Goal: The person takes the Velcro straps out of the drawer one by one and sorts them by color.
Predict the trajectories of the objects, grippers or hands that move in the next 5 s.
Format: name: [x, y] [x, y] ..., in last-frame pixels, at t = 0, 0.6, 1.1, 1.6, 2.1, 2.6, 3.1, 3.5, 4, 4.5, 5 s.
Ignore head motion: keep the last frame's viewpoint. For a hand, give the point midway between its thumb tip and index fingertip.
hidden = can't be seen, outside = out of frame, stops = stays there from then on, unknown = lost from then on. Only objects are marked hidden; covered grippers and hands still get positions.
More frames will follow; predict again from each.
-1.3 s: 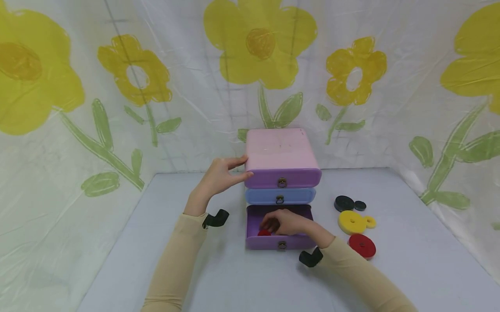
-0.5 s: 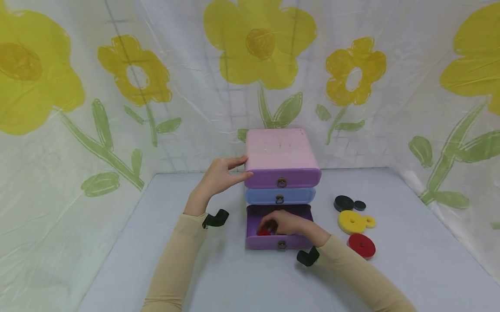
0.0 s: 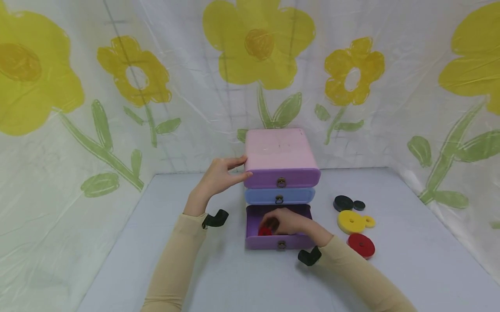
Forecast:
small red Velcro roll: [266, 231] [275, 226] [285, 223] [295, 219] [309, 217] [324, 218] [338, 218] [352, 223] [365, 230] [375, 236] [380, 240]
right hand: [264, 233] [272, 227] [282, 224] [292, 221] [307, 218] [322, 219] [336, 220] [349, 224] [362, 231] [373, 236] [377, 241]

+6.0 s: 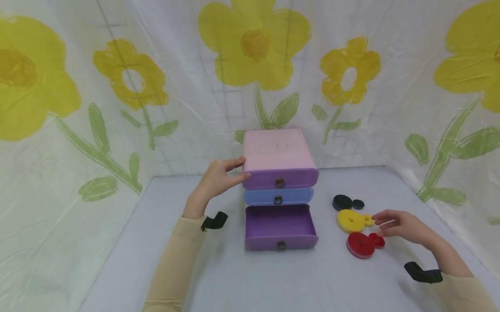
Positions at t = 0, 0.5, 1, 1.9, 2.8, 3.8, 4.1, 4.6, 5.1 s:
purple plastic drawer: [280, 237] [280, 237] [280, 237] [280, 237] [280, 237] [280, 233] [281, 230] [280, 223] [278, 218]
right hand: [372, 228] [358, 220] [337, 222] [307, 239] [289, 254] [282, 249] [282, 244] [280, 235] [279, 229]

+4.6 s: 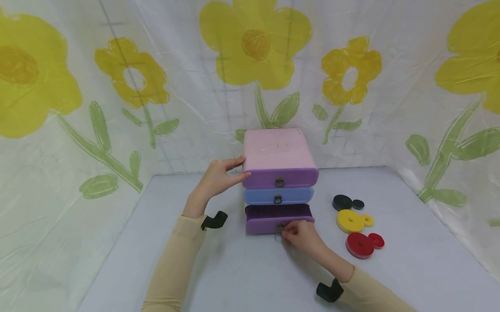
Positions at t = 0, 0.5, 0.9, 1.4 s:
purple plastic drawer: [280, 223] [278, 218] [277, 214] [277, 212]
right hand: [280, 234] [278, 229] [276, 223] [276, 221]

